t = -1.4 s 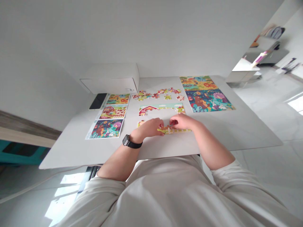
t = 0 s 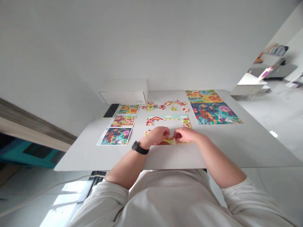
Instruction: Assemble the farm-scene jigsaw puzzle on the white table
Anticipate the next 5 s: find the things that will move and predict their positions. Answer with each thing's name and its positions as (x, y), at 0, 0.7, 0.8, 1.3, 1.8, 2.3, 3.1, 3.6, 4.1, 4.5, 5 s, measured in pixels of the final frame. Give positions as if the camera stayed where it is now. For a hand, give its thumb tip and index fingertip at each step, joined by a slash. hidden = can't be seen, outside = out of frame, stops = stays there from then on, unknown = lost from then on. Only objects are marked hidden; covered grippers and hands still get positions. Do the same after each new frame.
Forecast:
left hand: (167, 136)/(168, 136) (155, 89)/(154, 97) (154, 90)/(153, 97) (141, 103)/(143, 102) (144, 107)/(144, 104) (144, 110)/(144, 106) (140, 105)/(144, 101) (149, 110)/(148, 105) (142, 103)/(142, 103) (146, 102)/(147, 100) (148, 106)/(149, 103)
right hand: (178, 142)/(176, 139) (174, 106)/(172, 103) (174, 103)/(172, 100) (177, 107)/(176, 104) (175, 107)/(175, 105) (175, 108)/(175, 106) (175, 110)/(174, 107) (174, 110)/(174, 108) (175, 110)/(175, 108) (175, 108)/(175, 105) (177, 105)/(176, 103)

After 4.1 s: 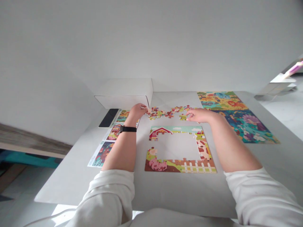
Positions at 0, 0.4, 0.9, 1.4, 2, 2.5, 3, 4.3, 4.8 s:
red barn puzzle piece: hidden hidden hidden hidden (162, 106) (164, 127) (167, 134) (154, 141) (153, 140)
left hand: (146, 109)/(146, 108) (151, 108)/(152, 105) (153, 112)/(154, 107) (152, 112)/(153, 110) (162, 102)/(160, 102) (167, 123)/(164, 126) (166, 137)/(163, 137) (153, 143)/(149, 145) (152, 144)/(149, 145)
right hand: (187, 120)/(186, 117) (187, 117)/(186, 113) (190, 114)/(188, 111) (190, 114)/(188, 110) (190, 112)/(188, 109) (169, 128)/(168, 125) (166, 136)/(169, 138) (159, 148)/(156, 144) (158, 148)/(153, 145)

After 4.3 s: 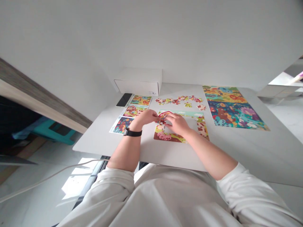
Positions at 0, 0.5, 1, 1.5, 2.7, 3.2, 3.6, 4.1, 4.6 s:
left hand: (160, 120)/(157, 122) (159, 122)/(156, 123) (159, 124)/(156, 123) (159, 124)/(156, 122) (159, 123)/(161, 119) (160, 120)/(161, 115) (164, 96)/(164, 98) (159, 101)/(161, 96) (156, 99)/(159, 98)
right hand: (165, 124)/(163, 121) (164, 125)/(160, 122) (164, 126)/(161, 123) (165, 127)/(161, 124) (164, 129)/(161, 126) (169, 127)/(163, 121) (188, 101)/(185, 95) (189, 99)/(187, 96) (183, 104)/(181, 101)

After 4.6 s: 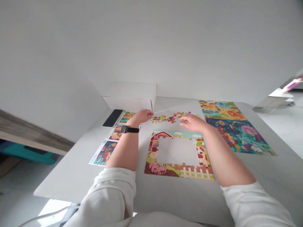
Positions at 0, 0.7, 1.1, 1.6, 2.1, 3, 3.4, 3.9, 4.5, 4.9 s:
cream and brown cow puzzle piece: (200, 126) (200, 126) (200, 126) (200, 126) (200, 126) (200, 126) (200, 126) (200, 126) (200, 125) (201, 120)
red and yellow puzzle piece: hidden hidden (152, 110) (152, 110) (158, 116) hidden hidden hidden hidden hidden
left hand: (150, 117)/(153, 115) (156, 122)/(157, 117) (152, 114)/(152, 112) (152, 114)/(152, 112) (157, 117)/(157, 115) (171, 124)/(173, 123) (167, 123)/(173, 123) (167, 122)/(172, 121) (168, 119)/(172, 118) (172, 119)/(176, 117)
right hand: (180, 124)/(177, 120) (168, 122)/(168, 116) (166, 121)/(165, 117) (167, 121)/(164, 119) (187, 116)/(183, 113) (198, 113)/(196, 112) (199, 119)/(198, 116) (198, 130)/(198, 126) (201, 131)/(200, 126) (198, 121)/(198, 118)

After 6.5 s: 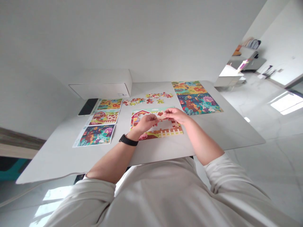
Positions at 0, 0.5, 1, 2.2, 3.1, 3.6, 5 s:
cream and brown cow puzzle piece: (161, 115) (167, 121) (168, 123) stops
left hand: (160, 121)/(156, 124) (160, 123)/(158, 127) (159, 123)/(161, 124) (165, 136)/(171, 129) (161, 133)/(170, 129) (148, 110)/(144, 120) (134, 101)/(136, 103)
right hand: (163, 116)/(164, 115) (168, 122)/(169, 120) (169, 125)/(170, 123) (172, 121)/(172, 119) (173, 125)/(173, 123) (172, 111)/(176, 115) (163, 100)/(162, 100)

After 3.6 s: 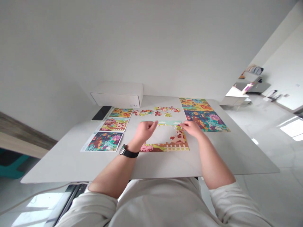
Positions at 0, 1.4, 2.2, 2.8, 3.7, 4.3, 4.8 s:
yellow-green puzzle piece: (169, 115) (169, 115) (165, 124) (165, 125) (166, 127) (173, 123) (173, 127)
left hand: (157, 122)/(153, 132) (146, 114)/(148, 115) (164, 125)/(161, 126) (162, 124)/(159, 127) (165, 126)/(161, 129) (163, 126)/(162, 126) (167, 137)/(171, 133)
right hand: (180, 125)/(183, 130) (171, 114)/(170, 113) (166, 128)/(168, 126) (181, 118)/(183, 119) (171, 131)/(166, 125) (176, 127)/(173, 124) (175, 130)/(173, 128)

